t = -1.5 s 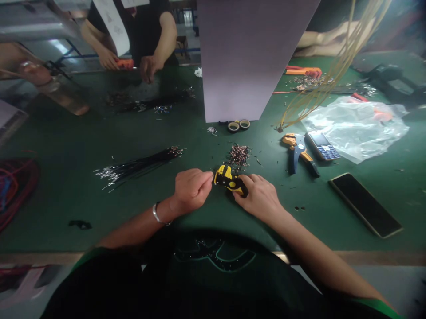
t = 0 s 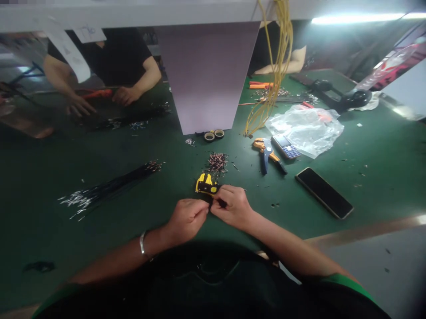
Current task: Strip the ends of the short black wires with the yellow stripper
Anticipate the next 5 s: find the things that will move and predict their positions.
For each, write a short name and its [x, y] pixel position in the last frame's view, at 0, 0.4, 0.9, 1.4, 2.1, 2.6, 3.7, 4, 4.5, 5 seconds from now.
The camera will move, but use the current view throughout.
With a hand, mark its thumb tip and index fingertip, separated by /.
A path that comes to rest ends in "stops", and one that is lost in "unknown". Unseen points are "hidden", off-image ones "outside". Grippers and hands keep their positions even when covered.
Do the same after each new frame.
yellow and black wire stripper: [212, 188] [212, 188] [212, 188] [212, 188] [212, 188] [212, 188] [216, 186] [218, 174] [218, 177] [212, 184]
short black wire: [210, 205] [209, 205] [210, 209] [209, 211] [207, 205] [195, 190] [188, 183] [190, 185] [191, 186] [192, 188]
left hand: [206, 206]/[208, 215] [207, 207]/[209, 218] [206, 210]/[206, 222] [205, 213]/[199, 228] [202, 208]/[205, 214] [196, 191]/[193, 194] [187, 184]/[184, 187] [190, 185]/[186, 188] [192, 186]/[186, 190] [194, 187]/[188, 190]
right hand: [218, 198]/[217, 207] [217, 198]/[218, 208] [218, 200]/[219, 211] [217, 201]/[217, 213] [234, 179]/[233, 183] [226, 175]/[226, 180] [223, 194]/[220, 187] [226, 189]/[215, 181] [227, 203]/[211, 185] [216, 211]/[206, 190]

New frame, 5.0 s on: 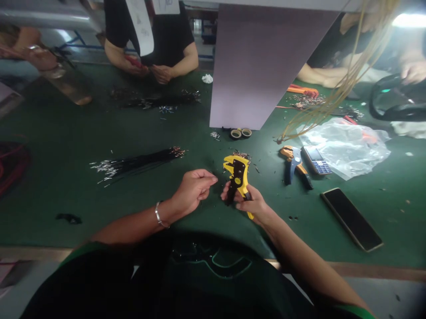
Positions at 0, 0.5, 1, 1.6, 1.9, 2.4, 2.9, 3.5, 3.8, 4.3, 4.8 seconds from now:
yellow and black wire stripper: [239, 181] [234, 183] [229, 191] [229, 194] [230, 195] [230, 195] [230, 195] [229, 194] [229, 190] [251, 173] [257, 172]
left hand: [220, 179]/[213, 181] [220, 182]/[216, 185] [227, 188]/[222, 192] [228, 195]/[224, 192] [227, 198]/[226, 194] [229, 198]/[228, 198] [228, 202]/[227, 200] [221, 201]/[225, 200] [222, 195]/[222, 197] [226, 183]/[223, 183] [219, 173]/[216, 174]
right hand: [236, 208]/[229, 185] [235, 210]/[225, 188] [236, 207]/[230, 185] [238, 208]/[235, 185] [237, 208]/[235, 185] [237, 207]/[235, 188] [237, 207]/[235, 192] [237, 206]/[234, 194] [236, 205]/[235, 193] [245, 191]/[244, 184] [252, 191]/[248, 177]

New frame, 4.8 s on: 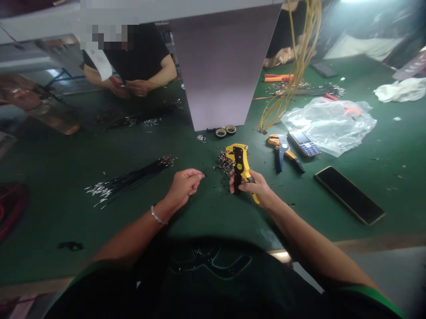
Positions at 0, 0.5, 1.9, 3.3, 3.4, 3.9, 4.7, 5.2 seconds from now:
yellow and black wire stripper: [241, 167] [246, 164] [212, 205] [212, 209] stops
left hand: [205, 175]/[204, 177] [201, 174]/[200, 175] [201, 175]/[201, 177] [185, 178]/[182, 149] [176, 176]/[173, 148] [156, 170]/[157, 144] [159, 166]/[157, 143] [165, 171]/[169, 154]
right hand: [240, 188]/[234, 174] [242, 183]/[238, 169] [223, 213]/[210, 198] [215, 190]/[214, 156] [208, 178]/[209, 146] [191, 164]/[197, 137] [192, 161]/[198, 136] [197, 166]/[197, 146]

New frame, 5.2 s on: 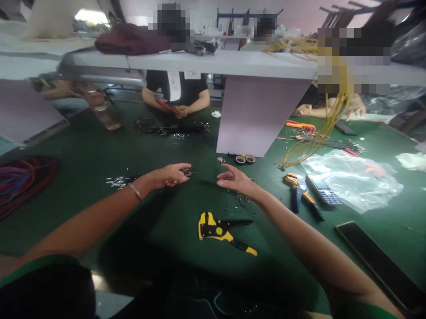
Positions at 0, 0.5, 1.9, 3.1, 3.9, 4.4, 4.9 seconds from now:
yellow and black wire stripper: [221, 231] [221, 231] [221, 231] [231, 215] [244, 226] [243, 230] [243, 230]
short black wire: hidden hidden [199, 214] [201, 219] [209, 220] [215, 218] [215, 218]
left hand: [187, 179]/[192, 166] [194, 187]/[197, 183] [197, 221]/[198, 215] [198, 221]/[199, 219] [207, 221]/[208, 221] [212, 218]/[213, 219] [214, 220]/[214, 220]
right hand: [218, 183]/[220, 164] [243, 169]/[247, 153] [238, 211]/[242, 183] [240, 232]/[234, 212] [250, 255]/[242, 233] [253, 259]/[239, 235] [255, 261]/[241, 242]

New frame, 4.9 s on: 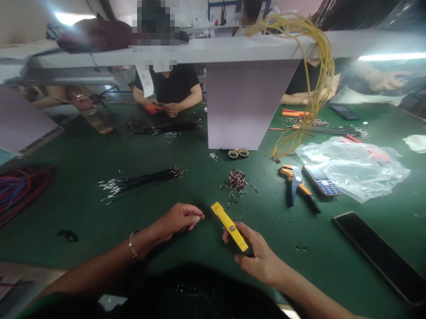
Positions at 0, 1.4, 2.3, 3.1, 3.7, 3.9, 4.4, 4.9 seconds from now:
yellow and black wire stripper: [231, 228] [242, 221] [243, 219] [243, 218] [242, 220] [242, 220] [242, 220] [241, 225]
right hand: [241, 259]/[227, 240] [239, 247]/[230, 225] [241, 247]/[230, 225] [240, 246]/[231, 225] [241, 248]/[230, 225] [239, 248]/[230, 228] [239, 248]/[229, 227] [241, 254]/[231, 240]

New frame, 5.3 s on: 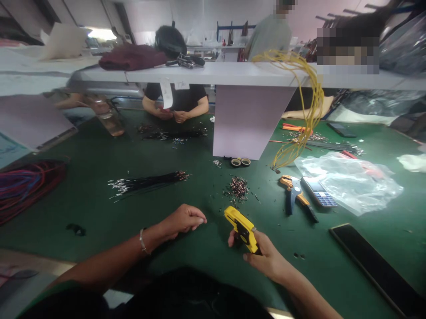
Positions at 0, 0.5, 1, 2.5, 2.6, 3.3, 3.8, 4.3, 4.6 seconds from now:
yellow and black wire stripper: [244, 232] [250, 228] [254, 223] [244, 222] [244, 223] [241, 226] stops
short black wire: [207, 222] [205, 217] [196, 209] [219, 200] [220, 202] [222, 206] stops
left hand: [204, 221]/[206, 224] [203, 217]/[205, 219] [192, 209]/[195, 210] [213, 201]/[219, 204] [214, 202]/[220, 205] [216, 208]/[224, 209] [216, 210]/[223, 211] stops
right hand: [247, 259]/[235, 246] [246, 253]/[236, 234] [247, 247]/[239, 228] [241, 247]/[228, 231] [241, 249]/[227, 232] [239, 250]/[226, 235] [238, 252]/[226, 240] [236, 250]/[228, 242] [235, 250]/[229, 245]

